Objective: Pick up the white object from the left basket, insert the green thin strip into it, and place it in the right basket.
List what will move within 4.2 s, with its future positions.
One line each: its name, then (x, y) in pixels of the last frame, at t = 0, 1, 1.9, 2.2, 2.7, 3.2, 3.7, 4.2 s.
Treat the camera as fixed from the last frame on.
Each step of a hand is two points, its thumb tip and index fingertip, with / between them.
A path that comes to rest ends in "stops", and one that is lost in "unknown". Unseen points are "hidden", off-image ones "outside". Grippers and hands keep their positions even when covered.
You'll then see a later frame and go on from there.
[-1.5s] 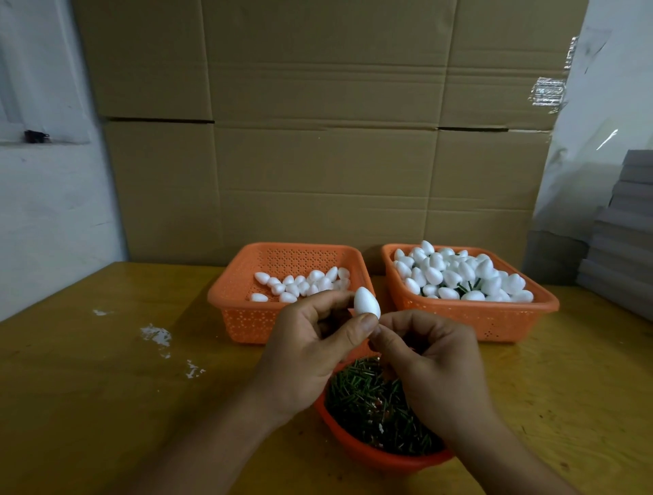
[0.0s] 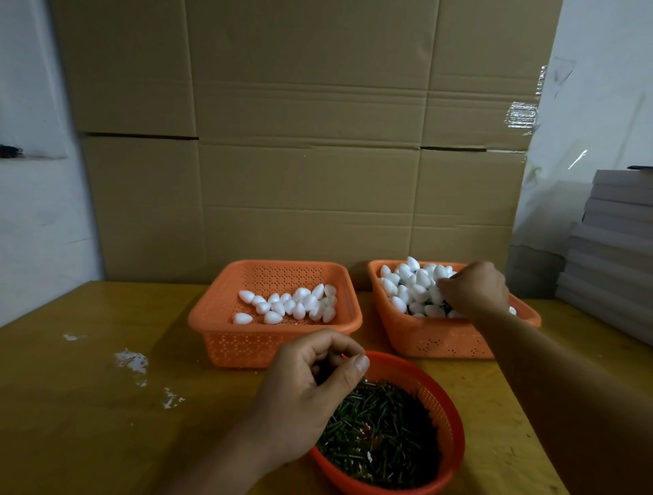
white foam egg: (242, 318) hidden hidden hidden (311, 293) (327, 331) (330, 346) (331, 347)
left hand: (367, 362)/(370, 361) (298, 301)/(294, 312) (256, 313)/(258, 305) (264, 307)/(261, 307) (310, 299)/(316, 288) (329, 331)/(341, 313) (336, 350)/(343, 337) (340, 344)/(350, 337)
right hand: (442, 272)/(449, 293) (399, 352)/(379, 334) (389, 368)/(370, 346) (393, 367)/(374, 348) (394, 364)/(375, 347) (390, 365)/(373, 347) (347, 438)/(376, 420) (353, 434)/(360, 420)

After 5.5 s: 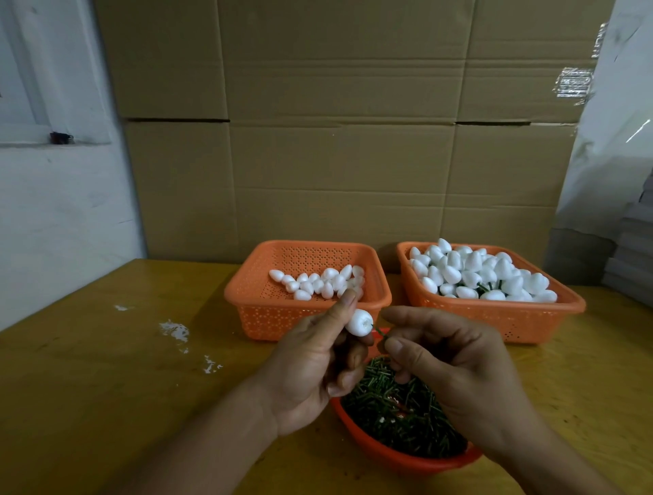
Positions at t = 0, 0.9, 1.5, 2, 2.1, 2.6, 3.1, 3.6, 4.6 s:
white foam egg: (359, 322) (364, 335) (370, 342) (375, 336) (375, 325) (371, 311) (370, 313) (372, 314) (491, 245)
thin green strip: (380, 332) (376, 342) (376, 349) hidden hidden hidden hidden hidden (497, 254)
left hand: (358, 295)/(369, 341) (367, 304)/(364, 349) (376, 315)/(371, 357) (379, 313)/(381, 355) (378, 311)/(382, 348) (383, 318)/(381, 331) (390, 321)/(378, 343) (389, 319)/(390, 339) (392, 336)/(392, 359)
right hand: (393, 351)/(379, 318) (386, 352)/(383, 308) (380, 353)/(377, 310) (379, 350)/(377, 311) (380, 347)/(379, 316) (382, 349)/(377, 342) (383, 350)/(374, 347) (383, 343)/(377, 350) (500, 254)/(497, 250)

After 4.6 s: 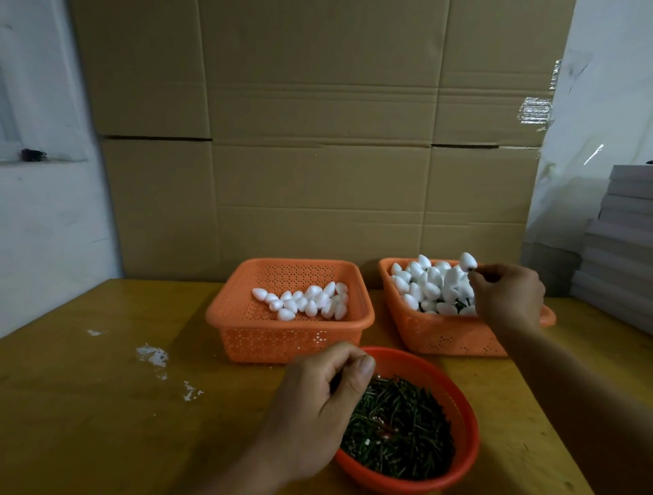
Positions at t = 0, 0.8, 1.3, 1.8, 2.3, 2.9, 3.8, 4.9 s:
white foam egg: (286, 314) (286, 314) (286, 314) (286, 314) (286, 314) (302, 306) (327, 295) (360, 363)
left hand: (376, 359)/(376, 381) (383, 366)/(381, 384) (380, 364)/(379, 383) (354, 346)/(370, 361) (287, 297)/(292, 295) (287, 318)/(287, 313) (325, 305)/(333, 288) (367, 374)/(373, 357)
right hand: (476, 271)/(473, 267) (474, 282)/(464, 297) (443, 294)/(438, 285) (400, 346)/(391, 328) (391, 365)/(383, 349) (389, 377)/(379, 363) (385, 376)/(378, 363) (358, 439)/(378, 415)

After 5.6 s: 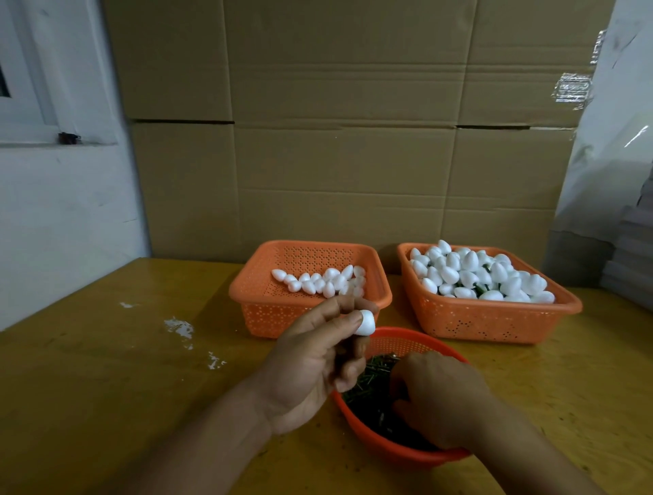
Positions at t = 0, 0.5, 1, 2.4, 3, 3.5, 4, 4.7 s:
white foam egg: (363, 322) (349, 321) (357, 322) (362, 326) (366, 318) (383, 300) (469, 252) hidden
thin green strip: hidden hidden (387, 331) hidden hidden (392, 318) hidden hidden
left hand: (363, 320)/(380, 314) (346, 317)/(359, 324) (355, 312)/(365, 332) (371, 323)/(370, 333) (380, 326)/(380, 337) (366, 315)/(386, 319) (367, 323)/(372, 350) (378, 332)/(380, 354)
right hand: (390, 388)/(390, 386) (389, 359)/(379, 354) (393, 346)/(386, 336) (374, 345)/(368, 333) (369, 349)/(368, 347) (386, 327)/(385, 332) (486, 266)/(481, 275) (483, 263)/(481, 276)

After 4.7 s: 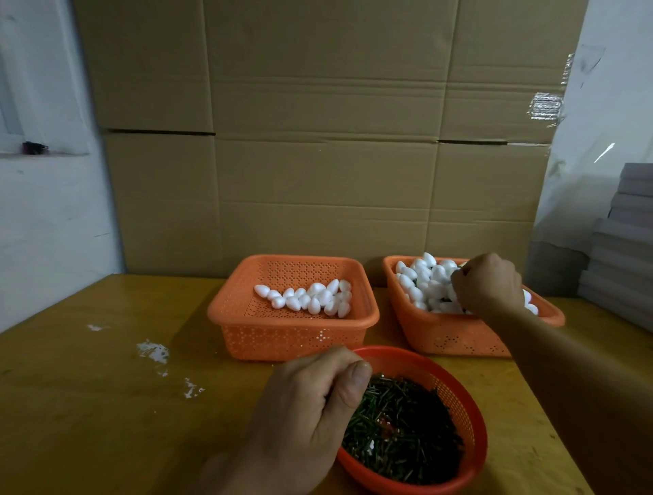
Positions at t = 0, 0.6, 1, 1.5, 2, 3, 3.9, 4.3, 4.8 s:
white foam egg: (314, 305) (314, 305) (314, 305) (314, 305) (324, 293) (342, 269) (370, 365) (355, 356) (351, 346)
left hand: (367, 362)/(369, 381) (368, 367)/(357, 389) (323, 310)/(319, 304) (310, 297)/(307, 293) (317, 313)/(318, 308) (340, 273)/(344, 264) (383, 372)/(388, 357) (359, 337)/(361, 345) (349, 331)/(355, 353)
right hand: (468, 276)/(467, 290) (448, 315)/(425, 304) (396, 365)/(381, 359) (394, 365)/(384, 358) (389, 371)/(382, 359) (390, 372)/(382, 363) (360, 436)/(372, 408) (362, 431)/(376, 423) (382, 390)/(383, 393)

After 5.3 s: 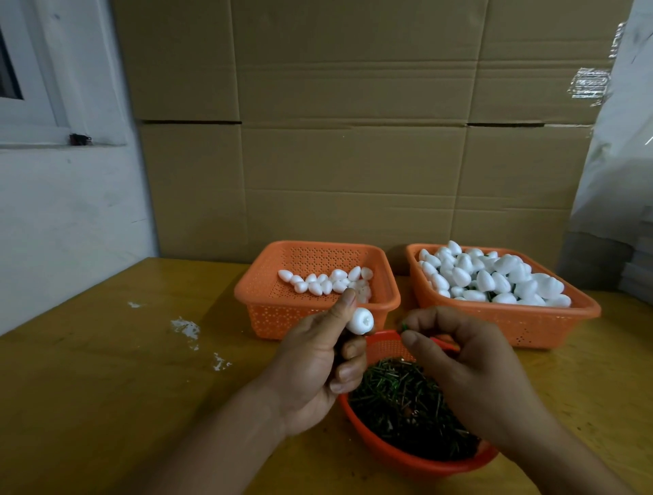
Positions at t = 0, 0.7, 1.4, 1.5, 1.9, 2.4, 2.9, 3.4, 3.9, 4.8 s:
white foam egg: (360, 320) (366, 328) (368, 330) (369, 330) (371, 316) (375, 316) (376, 316) (483, 247) hidden hidden
thin green strip: (405, 329) (385, 328) (379, 334) (379, 334) (387, 336) hidden hidden hidden hidden hidden
left hand: (359, 294)/(362, 330) (365, 298)/(372, 340) (373, 300)/(371, 343) (373, 299)/(371, 343) (392, 327)/(388, 331) (393, 327)/(391, 341) (393, 328)/(395, 336) (397, 339)/(402, 347) (397, 341)/(402, 352) (372, 320)/(350, 355)
right hand: (403, 336)/(401, 338) (398, 345)/(395, 335) (387, 343)/(380, 329) (386, 345)/(381, 334) (386, 349)/(378, 343) (387, 345)/(377, 344) (380, 343)/(372, 352) (484, 259)/(481, 276) (488, 259)/(499, 273) (432, 343)/(405, 337)

